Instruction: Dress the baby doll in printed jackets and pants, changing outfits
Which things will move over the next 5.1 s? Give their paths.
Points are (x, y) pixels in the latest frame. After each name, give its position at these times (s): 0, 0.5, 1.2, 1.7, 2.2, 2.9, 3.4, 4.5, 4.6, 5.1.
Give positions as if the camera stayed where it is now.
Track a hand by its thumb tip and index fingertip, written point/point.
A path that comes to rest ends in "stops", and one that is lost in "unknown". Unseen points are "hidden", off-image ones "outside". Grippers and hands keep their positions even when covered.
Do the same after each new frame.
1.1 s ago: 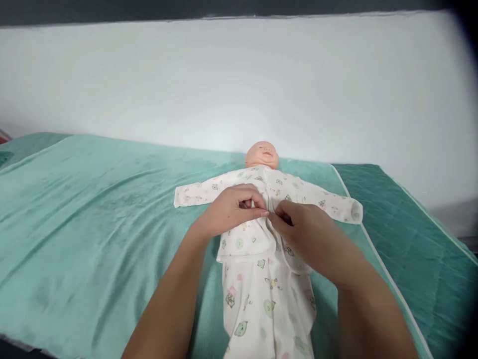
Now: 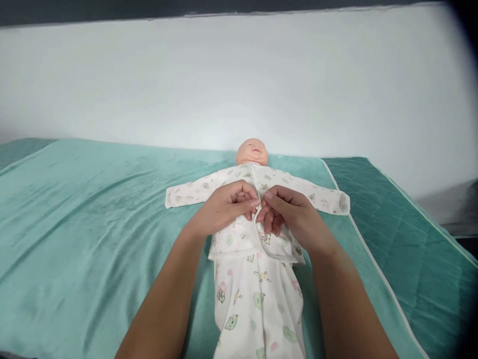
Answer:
left hand: (261, 202)/(256, 204) (260, 205)/(256, 205) (257, 204)/(256, 202) (262, 204)/(259, 207) (260, 208)/(261, 208) (253, 213)/(265, 209) (255, 204)/(257, 205) stops
right hand: (266, 192)/(265, 208) (265, 191)/(263, 203) (262, 204)/(263, 212) (262, 210)/(263, 212) (265, 212)/(264, 213) (266, 215)/(260, 214) (266, 209)/(264, 205) (261, 205)/(264, 206) stops

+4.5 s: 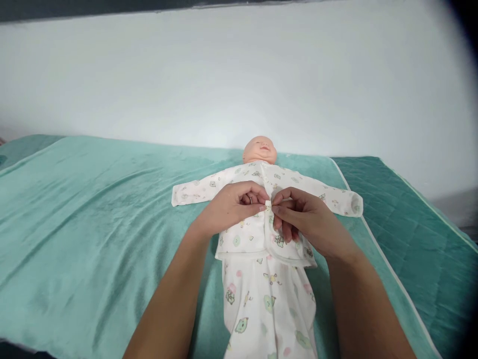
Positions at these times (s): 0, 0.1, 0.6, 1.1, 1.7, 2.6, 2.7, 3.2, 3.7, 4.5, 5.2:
left hand: (267, 207)/(268, 205) (266, 208)/(268, 205) (268, 206)/(268, 204) (253, 191)/(268, 184) (256, 188)/(271, 169) (255, 184)/(263, 164) (255, 183)/(263, 164) (249, 184)/(256, 171) (188, 207)/(185, 188) (175, 217)/(174, 196) outside
right hand: (272, 205)/(275, 206) (272, 205)/(274, 206) (270, 204)/(272, 206) (291, 188)/(292, 187) (274, 193)/(271, 177) (263, 184)/(256, 169) (263, 183)/(255, 168) (287, 180)/(279, 171) (331, 212)/(338, 195) (338, 216)/(344, 199) outside

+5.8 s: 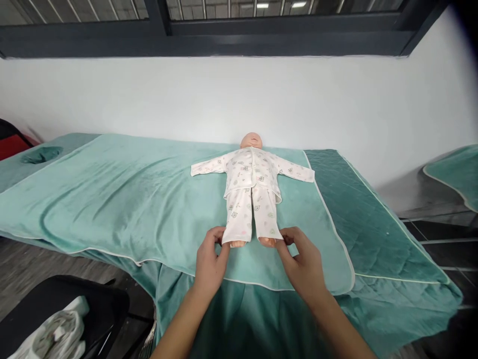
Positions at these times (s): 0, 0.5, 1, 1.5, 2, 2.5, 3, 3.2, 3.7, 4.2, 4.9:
left hand: (226, 240)/(226, 231) (230, 242)/(231, 238) (228, 244)/(230, 238) (249, 241)/(256, 233) (252, 236)/(259, 233) (254, 244)/(260, 241) (256, 244)/(261, 240) (253, 244)/(258, 241) (252, 243)/(255, 240) (250, 242)/(254, 239) (241, 244)/(244, 240)
right hand: (275, 238)/(278, 239) (253, 245)/(251, 239) (257, 247)/(253, 246) (273, 243)/(276, 230) (277, 243)/(275, 241) (277, 250)/(276, 247) stops

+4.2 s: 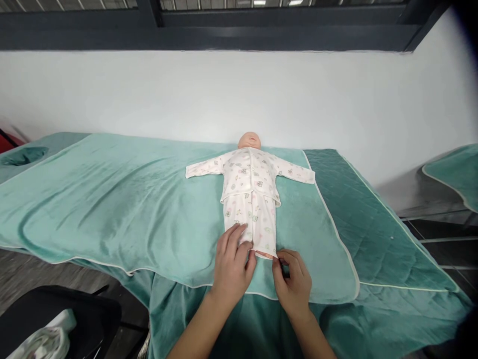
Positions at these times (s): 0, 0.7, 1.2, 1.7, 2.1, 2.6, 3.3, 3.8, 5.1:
left hand: (249, 250)/(254, 247) (239, 253)/(243, 249) (222, 231)/(224, 226) (222, 181)/(223, 178) (233, 183)/(229, 170) (234, 176)/(230, 164) (230, 173)/(228, 168) (227, 176)/(226, 170) (214, 179)/(211, 175)
right hand: (277, 260)/(275, 257) (277, 260)/(276, 257) (296, 240)/(298, 227) unknown

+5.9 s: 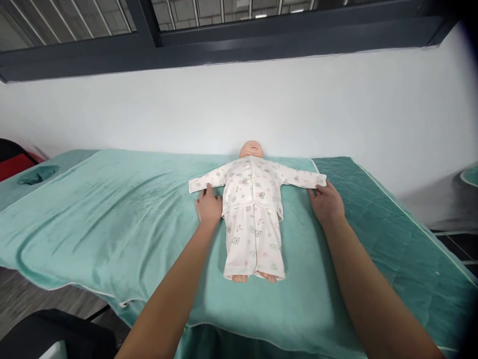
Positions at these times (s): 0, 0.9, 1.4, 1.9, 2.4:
left hand: (217, 197)/(209, 184) (211, 195)/(200, 182) (203, 194)/(188, 184) stops

